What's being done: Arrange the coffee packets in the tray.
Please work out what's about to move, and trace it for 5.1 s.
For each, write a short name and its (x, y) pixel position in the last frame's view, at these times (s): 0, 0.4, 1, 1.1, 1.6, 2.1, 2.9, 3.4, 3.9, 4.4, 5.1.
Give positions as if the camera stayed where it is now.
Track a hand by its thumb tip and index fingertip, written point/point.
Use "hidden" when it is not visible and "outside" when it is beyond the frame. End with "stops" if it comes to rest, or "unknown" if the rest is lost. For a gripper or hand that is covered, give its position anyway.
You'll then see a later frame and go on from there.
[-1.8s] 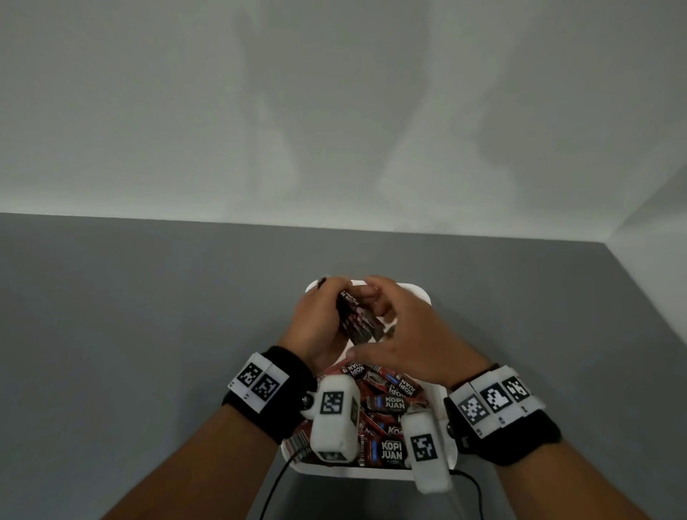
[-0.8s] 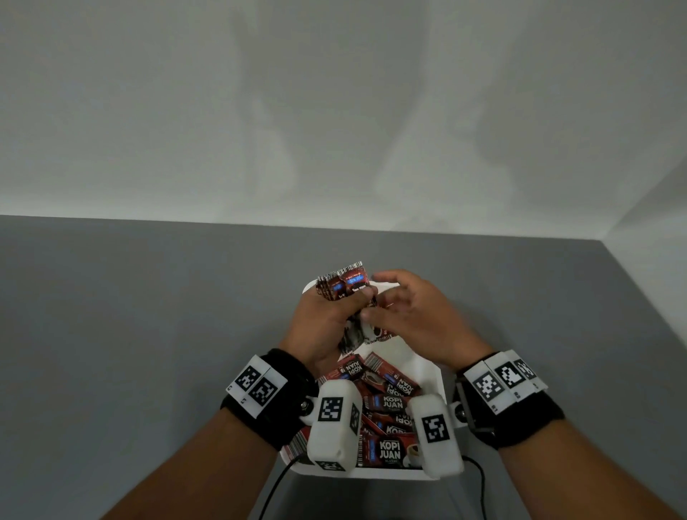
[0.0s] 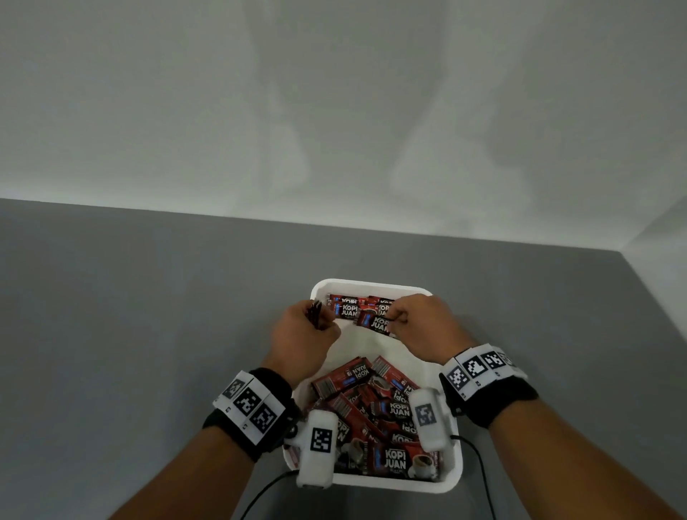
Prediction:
bunch of red coffee packets: (315, 315) (310, 319) (315, 323) (317, 324) (308, 328) (311, 318) (297, 329) (298, 331) (308, 332) (320, 315) (303, 324)
red Kopi Juan coffee packet: hidden hidden hidden hidden hidden hidden hidden hidden hidden (357, 301) (383, 324)
left hand: (334, 328)/(332, 324) (329, 332)/(322, 334) (332, 336)/(325, 339) (333, 337)/(328, 338) (317, 321)/(329, 318) (334, 298)/(335, 298) (320, 316)/(321, 315) (321, 315)/(321, 316) (317, 319)/(327, 309) (345, 299)/(346, 296) (322, 310)/(327, 308)
right hand: (390, 322)/(383, 323) (398, 311)/(388, 311) (373, 345)/(369, 327) (371, 346)/(372, 321) (370, 341)/(375, 319) (362, 314)/(365, 306) (361, 308)/(357, 312) (347, 341)/(354, 333) (347, 333)/(351, 317) (373, 312)/(375, 302) (397, 318)/(388, 319)

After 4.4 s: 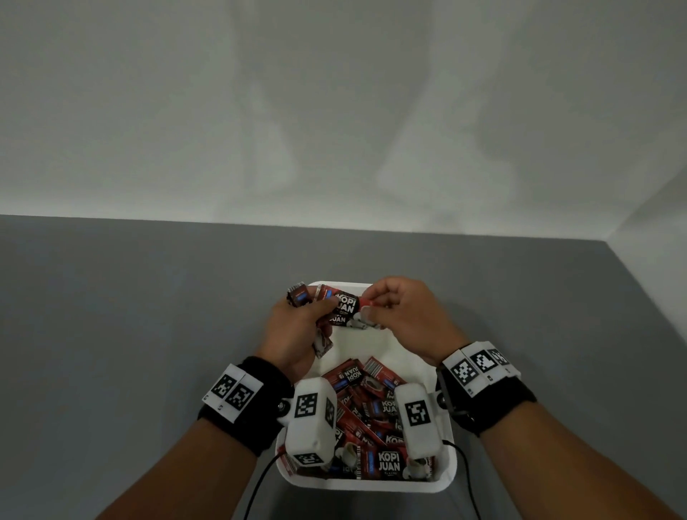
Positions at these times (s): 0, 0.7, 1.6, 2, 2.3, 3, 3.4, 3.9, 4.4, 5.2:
bunch of red coffee packets: (309, 319) (292, 329) (308, 333) (316, 323) (313, 326) hidden hidden hidden hidden hidden
red Kopi Juan coffee packet: (346, 303) (374, 324) (376, 319) hidden hidden hidden hidden hidden hidden hidden
red Kopi Juan coffee packet: hidden hidden hidden (337, 302) (344, 310) (334, 324) (336, 319) (336, 327) stops
red Kopi Juan coffee packet: hidden hidden hidden hidden hidden (292, 332) (295, 332) (304, 332) (306, 333) (328, 314)
left hand: (333, 302)/(335, 299) (311, 314)/(316, 312) (315, 325)/(326, 312) (345, 302)/(341, 305) (340, 308)/(336, 307) (296, 330)/(303, 317) (303, 327)/(308, 317) (314, 336)/(325, 317) (315, 337)/(328, 317) (329, 315)/(333, 305)
right hand: (362, 314)/(364, 303) (388, 318)/(379, 320) (376, 342)/(372, 337) (347, 316)/(347, 307) (352, 315)/(353, 307) (350, 315)/(346, 321) (352, 311)/(350, 315) (360, 343)/(350, 336) (347, 339)/(344, 331) (357, 311)/(341, 305)

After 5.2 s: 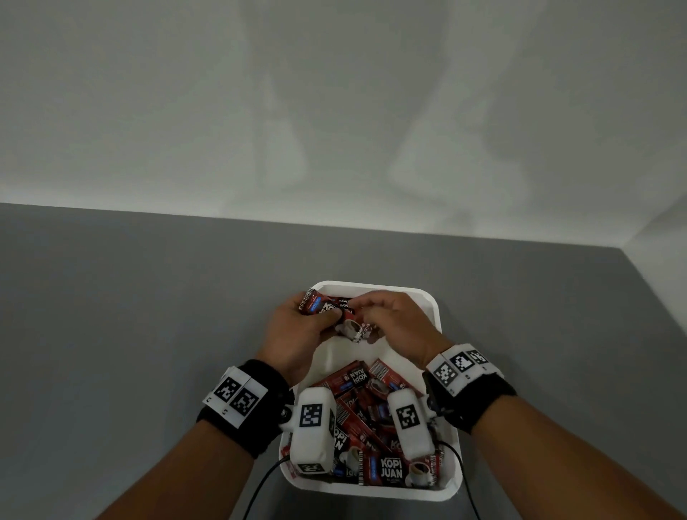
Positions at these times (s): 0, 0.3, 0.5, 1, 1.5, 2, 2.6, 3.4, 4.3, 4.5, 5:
red Kopi Juan coffee packet: (334, 314) (353, 315) (362, 322) (370, 329) (373, 330) (375, 328) (382, 334) stops
bunch of red coffee packets: hidden hidden hidden hidden hidden hidden hidden (351, 350) (343, 335) (374, 334) (371, 339)
small bunch of red coffee packets: hidden hidden hidden hidden hidden hidden hidden (384, 368) (397, 342) hidden hidden
left hand: (335, 315)/(340, 305) (343, 314)/(340, 306) (338, 318)/(335, 310) (319, 328)/(320, 325) (321, 330)/(324, 325) (323, 334)/(326, 328) (349, 365)/(350, 350) (356, 364)/(352, 360) (345, 307)/(359, 320) (382, 292)/(399, 311) (396, 324)/(401, 321)
right hand: (364, 312)/(347, 306) (371, 320)/(365, 309) (372, 326)/(366, 316) (387, 325)/(379, 321) (372, 347)/(364, 341) (370, 352)/(364, 336) (380, 382)/(390, 367) (380, 379)/(381, 358) (392, 340)/(396, 315) (373, 329)/(384, 292) (358, 386)/(356, 284)

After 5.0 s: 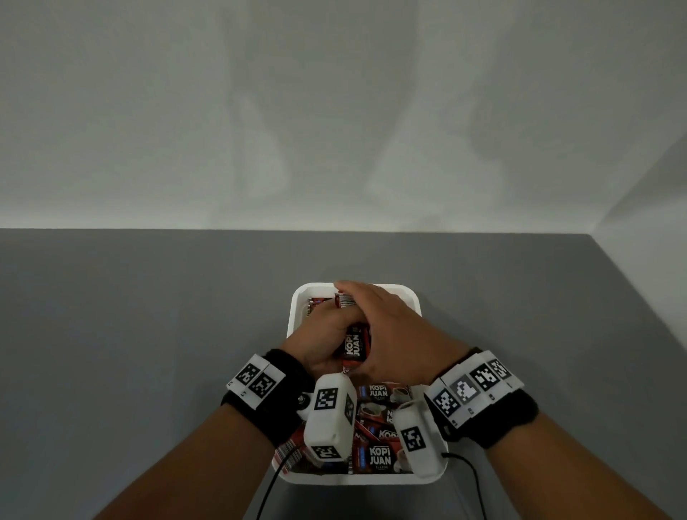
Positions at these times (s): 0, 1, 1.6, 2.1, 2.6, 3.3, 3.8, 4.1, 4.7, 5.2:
bunch of red coffee packets: (353, 332) (311, 311) (336, 320) (335, 319) (337, 310) (322, 298) (339, 311) (328, 316) (306, 302) (344, 330)
small bunch of red coffee packets: hidden hidden (402, 292) (362, 319) (397, 285) (407, 285) (400, 285) (404, 291) (423, 291) (402, 288)
left hand: (376, 317)/(381, 314) (342, 307)/(331, 296) (361, 317)/(366, 309) (355, 316)/(362, 319) (368, 308)/(366, 315) (359, 302)/(351, 301) (348, 296)/(369, 297) (355, 296)/(355, 315) (345, 299)/(335, 292) (359, 326)/(382, 313)
right hand: (343, 379)/(336, 282) (378, 317)/(386, 303) (368, 291)/(370, 287) (357, 332)/(359, 324) (367, 290)/(373, 297) (383, 271)/(388, 285) (374, 275)/(377, 284) (376, 294)/(374, 289) (385, 291)/(393, 289) (381, 297)/(380, 292)

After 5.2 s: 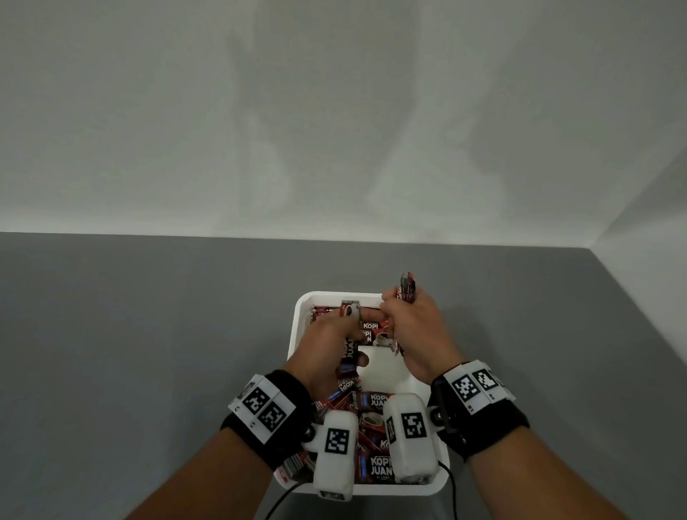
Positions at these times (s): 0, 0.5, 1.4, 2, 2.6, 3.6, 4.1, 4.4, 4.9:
bunch of red coffee packets: (349, 338) (327, 316) (352, 327) (351, 331) (322, 304) (282, 322) (291, 322) stops
red Kopi Juan coffee packet: hidden hidden hidden hidden (346, 294) (327, 336) (332, 342) (335, 339) (333, 333)
left hand: (364, 335)/(387, 322) (348, 322)/(334, 307) (356, 304)/(379, 314) (372, 327)/(381, 326) (358, 294)/(354, 293) (304, 328)/(301, 334) (311, 335)/(310, 339) stops
right hand: (385, 306)/(385, 302) (373, 321)/(385, 312) (341, 364)/(360, 283) (346, 381)/(337, 280) (360, 319)/(361, 299) (344, 328)/(338, 330) (335, 368)/(339, 352) (335, 371)/(340, 345) (332, 371)/(337, 337)

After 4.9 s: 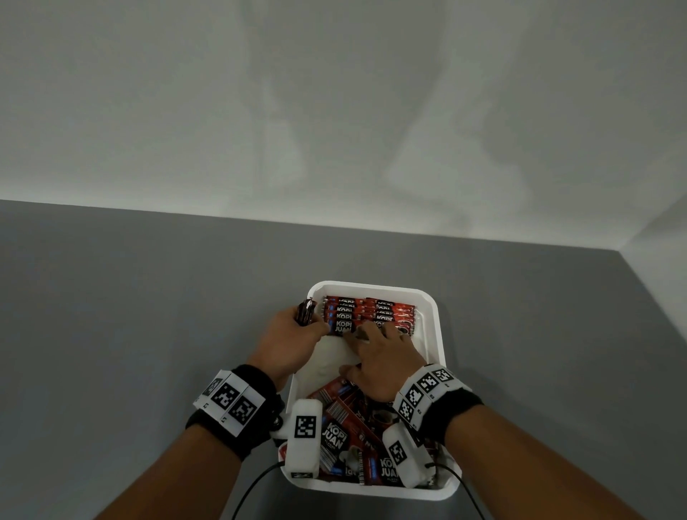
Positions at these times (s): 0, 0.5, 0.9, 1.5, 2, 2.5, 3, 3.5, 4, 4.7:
bunch of red coffee packets: (305, 313) (308, 320) (320, 303) (305, 304) (339, 328) (358, 350) (357, 349) (339, 326) (315, 300) (300, 323)
red Kopi Juan coffee packet: hidden hidden (353, 302) (381, 344) (376, 345) (382, 334) (381, 332) (381, 340) (381, 340) hidden
red Kopi Juan coffee packet: hidden hidden hidden hidden hidden hidden hidden hidden (355, 300) (342, 333)
left hand: (325, 325)/(324, 330) (319, 324)/(332, 313) (353, 300)/(357, 298) (330, 315)/(331, 316) (336, 340)/(343, 345) (350, 362)/(353, 346) (350, 357)/(356, 340) (346, 326)/(364, 321) (347, 299)/(350, 299) (307, 326)/(319, 310)
right hand: (340, 366)/(346, 330) (342, 353)/(347, 322) (368, 319)/(367, 301) (396, 336)/(389, 339) (384, 360)/(375, 359) (372, 371)/(375, 335) (369, 368)/(374, 335) (370, 350)/(372, 329) (368, 311)/(368, 305) (359, 333)/(358, 333)

